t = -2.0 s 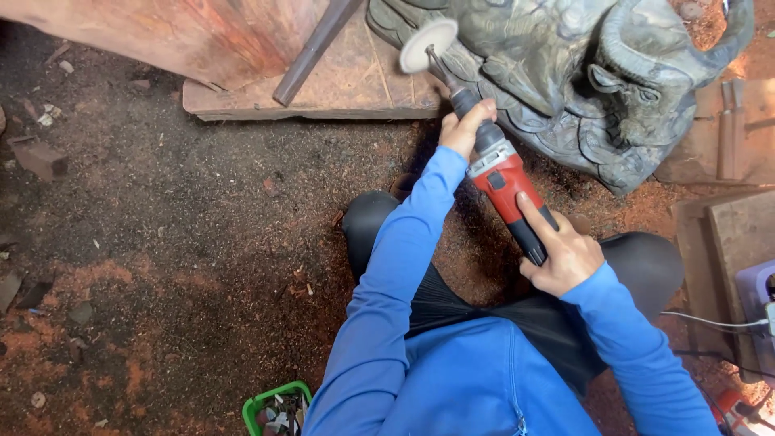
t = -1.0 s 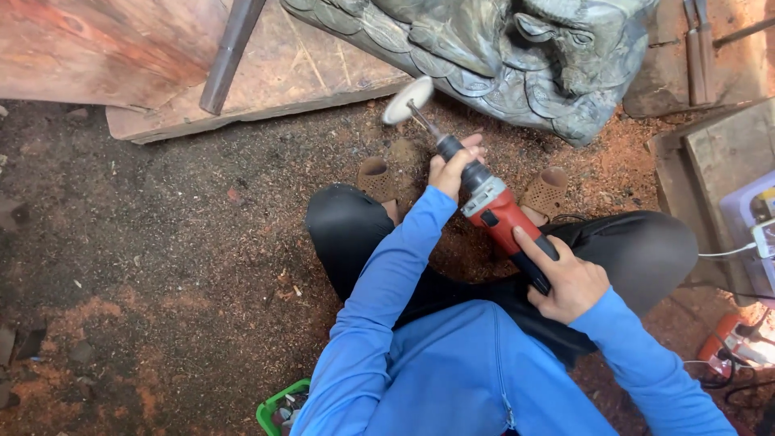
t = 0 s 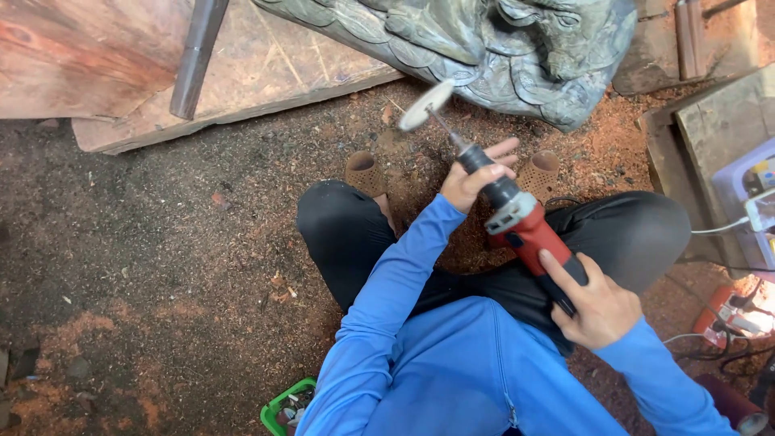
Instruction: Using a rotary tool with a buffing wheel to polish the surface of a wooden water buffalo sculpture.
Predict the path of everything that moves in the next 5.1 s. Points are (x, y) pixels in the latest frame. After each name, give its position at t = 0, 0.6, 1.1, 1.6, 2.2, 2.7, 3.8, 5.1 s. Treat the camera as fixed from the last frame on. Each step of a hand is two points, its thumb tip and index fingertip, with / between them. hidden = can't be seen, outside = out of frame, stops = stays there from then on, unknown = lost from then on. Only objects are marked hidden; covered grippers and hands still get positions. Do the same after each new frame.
red and black rotary tool with buffing wheel: (512, 214) (579, 211) (563, 210) (552, 212) (550, 218) (538, 227) (519, 225) (613, 235)
left hand: (498, 171)/(512, 153) (573, 157)/(583, 148) (566, 157)/(573, 146) (564, 158)/(567, 153) (559, 166)/(563, 162) (539, 178)/(548, 167) (517, 182)/(524, 166) (575, 180)/(578, 180)
right hand: (563, 308)/(548, 255) (631, 330)/(624, 254) (588, 327)/(597, 254) (568, 330)/(585, 257) (570, 337)/(585, 262) (569, 336)/(573, 269) (562, 324)/(556, 264) outside/(719, 337)

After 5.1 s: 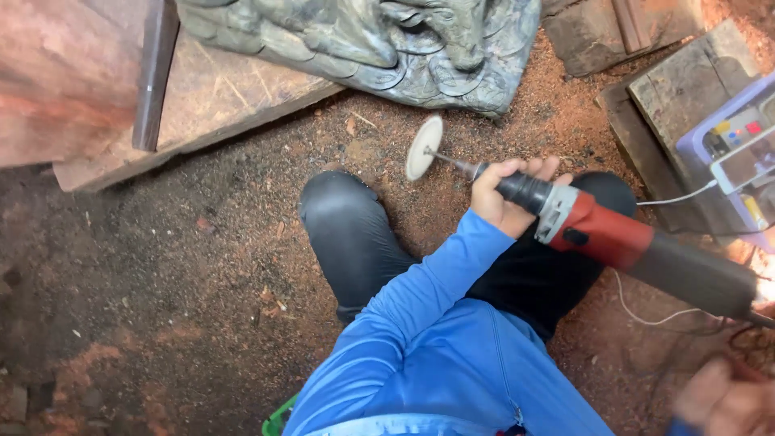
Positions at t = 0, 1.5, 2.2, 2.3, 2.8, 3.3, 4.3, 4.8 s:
red and black rotary tool with buffing wheel: (558, 214) (605, 144) (594, 134) (590, 133) (596, 156) (595, 160) (568, 172) (567, 171)
left hand: (516, 167)/(519, 167) (536, 111)/(580, 97) (522, 106)/(558, 92) (519, 105)/(543, 101) (534, 122)/(590, 108) (536, 125)/(596, 113) (521, 135)/(578, 126) (516, 131)/(578, 117)
right hand: (767, 300)/(701, 306) (663, 155)/(707, 101) (660, 144)/(704, 87) (656, 143)/(699, 83) (655, 170)/(702, 114) (646, 179)/(701, 121) (597, 199)/(646, 144) (603, 204)/(653, 147)

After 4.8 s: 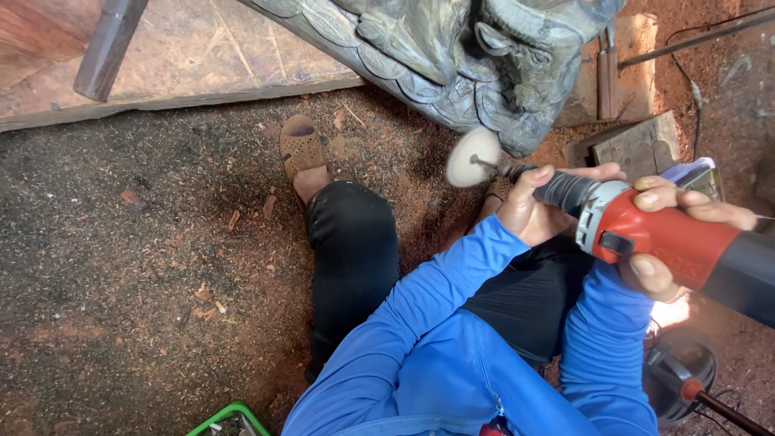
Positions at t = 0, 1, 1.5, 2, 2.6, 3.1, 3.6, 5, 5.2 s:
red and black rotary tool with buffing wheel: (601, 216) (575, 199) (541, 181) (570, 198) (621, 213) (646, 213) (661, 216) (640, 225) (627, 222)
left hand: (546, 165)/(608, 166) (517, 157)/(573, 152) (485, 141)/(537, 134) (516, 155)/(569, 154) (561, 145)/(620, 156) (596, 145)/(654, 156) (616, 150)/(663, 157) (614, 165)/(639, 169) (604, 162)/(627, 166)
right hand: (641, 254)/(707, 215) (610, 234)/(663, 188) (573, 209)/(622, 163) (608, 226)/(658, 181) (661, 265)/(738, 219) (683, 269)/(764, 238) (691, 266)/(768, 238) (653, 265)/(712, 242) (645, 262)/(699, 237)

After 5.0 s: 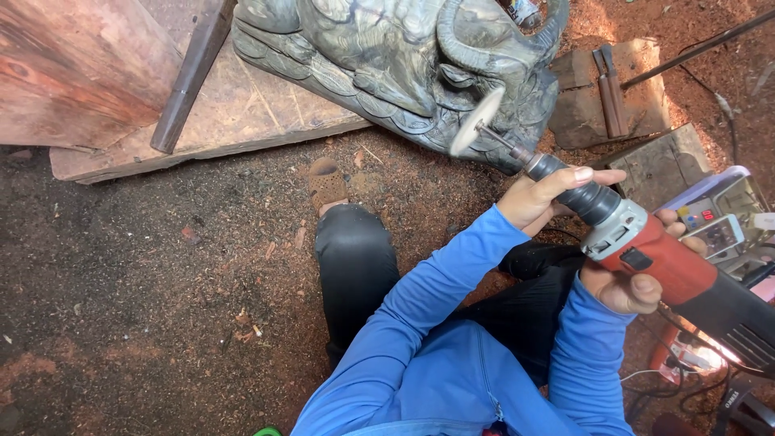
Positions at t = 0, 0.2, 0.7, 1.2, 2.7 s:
red and black rotary tool with buffing wheel: (618, 233) (606, 230) (611, 227) (638, 216) (649, 209)
left hand: (579, 176)/(611, 178) (571, 174)/(601, 176) (577, 173)/(606, 175) (608, 160)/(629, 163) (622, 149)/(635, 152)
right hand: (641, 273)/(695, 246) (632, 269)/(681, 242) (638, 269)/(688, 240) (670, 254)/(716, 221) (680, 243)/(725, 215)

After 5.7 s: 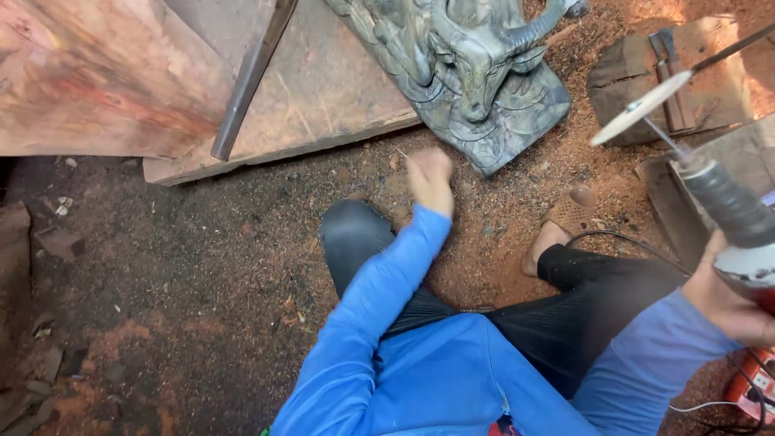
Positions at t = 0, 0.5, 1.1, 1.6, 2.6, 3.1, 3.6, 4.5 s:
red and black rotary tool with buffing wheel: (753, 259) (571, 235) (570, 215) (598, 218) (602, 185) (607, 167) (606, 168) (601, 153)
left hand: (436, 161)/(435, 156) (511, 188)/(544, 167) (497, 165)/(521, 159) (533, 177)/(556, 167) (570, 162)/(569, 153) (576, 145)/(573, 141) (582, 139)/(571, 144) (579, 123)/(568, 135)
right hand: outside (597, 280)/(638, 235) (601, 254)/(651, 209) (637, 247)/(653, 205) (657, 185)/(624, 161) (652, 162)/(623, 144) (660, 153)/(625, 151) (655, 134)/(616, 133)

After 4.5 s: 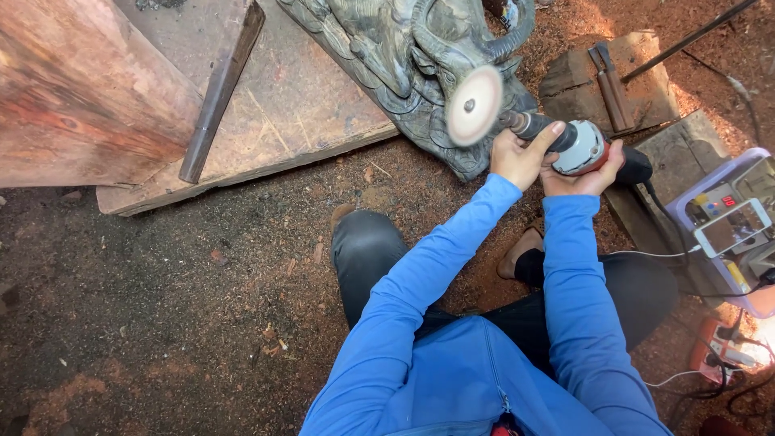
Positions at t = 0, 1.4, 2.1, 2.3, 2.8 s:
red and black rotary tool with buffing wheel: (581, 148) (635, 164) (632, 155) (630, 184) (540, 248)
left hand: (562, 121)/(549, 133) (598, 128)/(597, 122) (573, 102)/(589, 92) (567, 145)/(583, 134) (485, 210)/(509, 198)
right hand: (628, 128)/(590, 129) (685, 176)/(661, 137) (664, 188)/(668, 129) (668, 208)/(675, 163) (555, 302)/(578, 231)

